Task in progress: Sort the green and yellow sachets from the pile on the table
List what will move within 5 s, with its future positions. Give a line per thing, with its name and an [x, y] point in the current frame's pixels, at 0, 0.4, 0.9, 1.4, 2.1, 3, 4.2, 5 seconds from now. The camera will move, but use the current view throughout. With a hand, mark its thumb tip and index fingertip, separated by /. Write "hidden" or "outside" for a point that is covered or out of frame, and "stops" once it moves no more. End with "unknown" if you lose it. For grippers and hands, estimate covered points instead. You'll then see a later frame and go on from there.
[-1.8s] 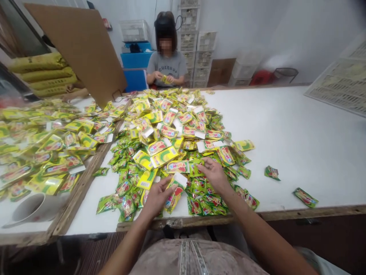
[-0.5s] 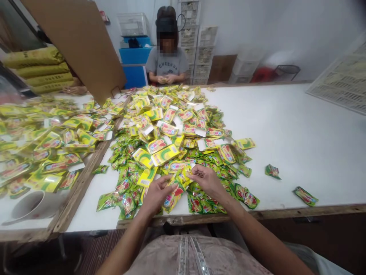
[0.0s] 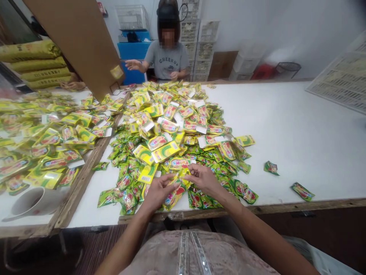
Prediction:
yellow printed carton: [181, 163] [181, 163] [181, 163] [181, 163] [179, 165] [166, 185] [177, 195] [185, 193]
small yellow sachet: hidden hidden hidden hidden hidden [184, 154] [190, 179] hidden
left hand: [180, 184]/[179, 177] [179, 183]/[177, 175] [180, 188]/[180, 178] [176, 182]/[179, 178] [122, 145]/[96, 129] [169, 177]/[165, 173] [179, 186]/[176, 182] [186, 184]/[183, 181]
right hand: [183, 176]/[191, 179] [181, 175]/[186, 179] [183, 186]/[185, 189] [176, 190]/[174, 185] [185, 174]/[186, 157] [190, 154]/[191, 154] [193, 182]/[200, 183] [210, 186]/[210, 174]

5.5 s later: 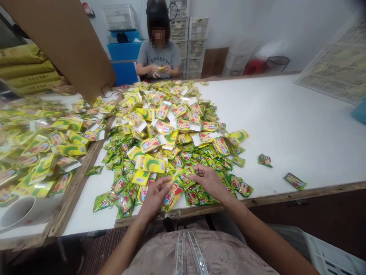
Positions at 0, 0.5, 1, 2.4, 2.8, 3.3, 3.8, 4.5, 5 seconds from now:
yellow printed carton: [150, 163] [150, 163] [150, 163] [152, 165] [158, 154] [175, 166] [164, 178] [167, 202] [162, 192]
small green sachet: hidden hidden hidden hidden hidden hidden [189, 163] [173, 181] [166, 175]
left hand: [174, 184]/[175, 179] [175, 186]/[177, 181] [179, 188]/[181, 184] [154, 169]/[156, 152] [162, 162]/[149, 138] [178, 176]/[172, 158] [163, 176]/[157, 172] [173, 190]/[170, 186] [162, 179]/[160, 174]
right hand: [184, 175]/[196, 177] [184, 178]/[194, 178] [183, 186]/[188, 191] [184, 165]/[174, 163] [187, 160]/[186, 158] [183, 169]/[182, 162] [190, 165]/[192, 161] [177, 181]/[175, 173] [180, 164]/[177, 159]

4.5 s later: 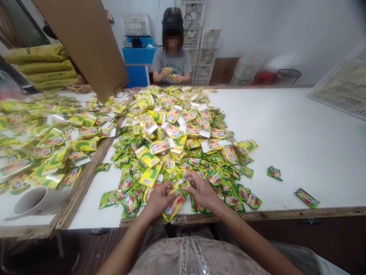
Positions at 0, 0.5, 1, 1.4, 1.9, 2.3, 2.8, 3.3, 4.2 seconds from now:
yellow printed carton: [174, 206] [170, 195] [173, 197] [174, 198] [176, 198] [175, 200] [173, 188] hidden hidden
small green sachet: [182, 186] [175, 178] hidden hidden hidden hidden hidden hidden hidden
small yellow sachet: hidden [192, 167] [193, 172] [185, 176] [183, 180] hidden hidden hidden hidden
left hand: [182, 194]/[178, 190] [172, 182]/[168, 176] [179, 186]/[176, 176] [180, 188]/[177, 174] [181, 190]/[182, 178] [181, 189]/[183, 179] [180, 189]/[179, 181] [110, 133]/[86, 125] [179, 174]/[178, 178]
right hand: [186, 186]/[184, 177] [189, 168]/[186, 164] [188, 174]/[188, 172] [183, 178]/[181, 172] [186, 174]/[189, 176] [182, 186]/[179, 188] [177, 181]/[176, 176] [185, 156]/[177, 153] [194, 173]/[190, 171]

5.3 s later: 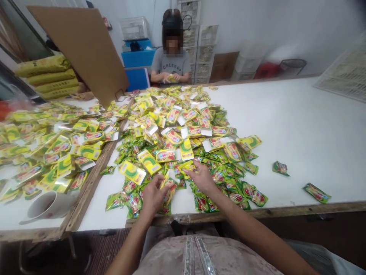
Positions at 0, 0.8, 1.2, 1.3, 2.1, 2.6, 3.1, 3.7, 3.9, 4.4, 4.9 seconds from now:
yellow printed carton: [169, 189] [175, 196] [177, 196] [177, 194] [176, 197] [179, 201] [180, 203] [177, 202] [175, 205] [176, 198] [178, 191]
small yellow sachet: [186, 168] [184, 174] [185, 176] [185, 175] [185, 179] hidden hidden hidden hidden hidden hidden
left hand: [171, 183]/[166, 178] [178, 183]/[178, 181] [179, 183]/[178, 181] [178, 182]/[177, 180] [179, 184]/[178, 180] [182, 189]/[183, 186] [186, 197]/[184, 189] [182, 192]/[181, 186] [180, 187]/[181, 186] [179, 187]/[180, 180] [181, 186]/[182, 187]
right hand: [185, 170]/[186, 169] [184, 176]/[186, 178] [185, 178]/[193, 186] [185, 176]/[195, 185] [185, 177]/[187, 181] [184, 188]/[187, 187] [186, 189]/[189, 189] [181, 195]/[181, 193] [176, 200]/[178, 196] [176, 187]/[177, 192] [178, 179]/[181, 185]

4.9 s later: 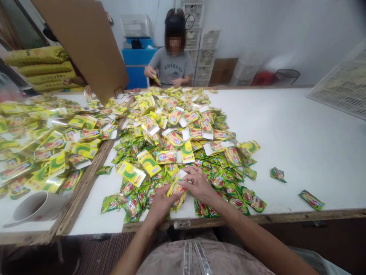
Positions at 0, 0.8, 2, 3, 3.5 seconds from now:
yellow printed carton: [187, 152] [191, 150] [177, 194] [172, 194] [173, 197]
left hand: [183, 190]/[182, 190] [112, 136]/[82, 128] [177, 188]/[175, 187] [171, 188]/[170, 184] [176, 188]/[173, 183]
right hand: [179, 182]/[182, 188] [200, 156]/[191, 151] [187, 178]/[192, 179] [188, 179]/[186, 179] [183, 182]/[191, 181]

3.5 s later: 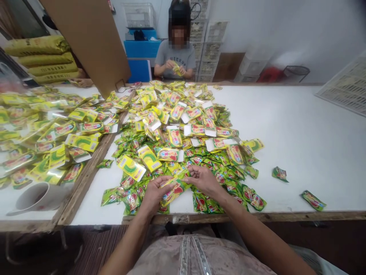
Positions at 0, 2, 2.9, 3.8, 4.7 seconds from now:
yellow printed carton: [169, 154] [169, 154] hidden [175, 188] [181, 192]
small yellow sachet: hidden hidden hidden [190, 174] [189, 182]
left hand: [175, 185]/[173, 179] [120, 137]/[90, 123] [155, 154]/[151, 154] [175, 184]/[173, 180] [183, 186]/[181, 179]
right hand: [182, 179]/[190, 178] [176, 159]/[178, 144] [173, 166]/[167, 156] [194, 173]/[194, 168] [200, 181]/[200, 177]

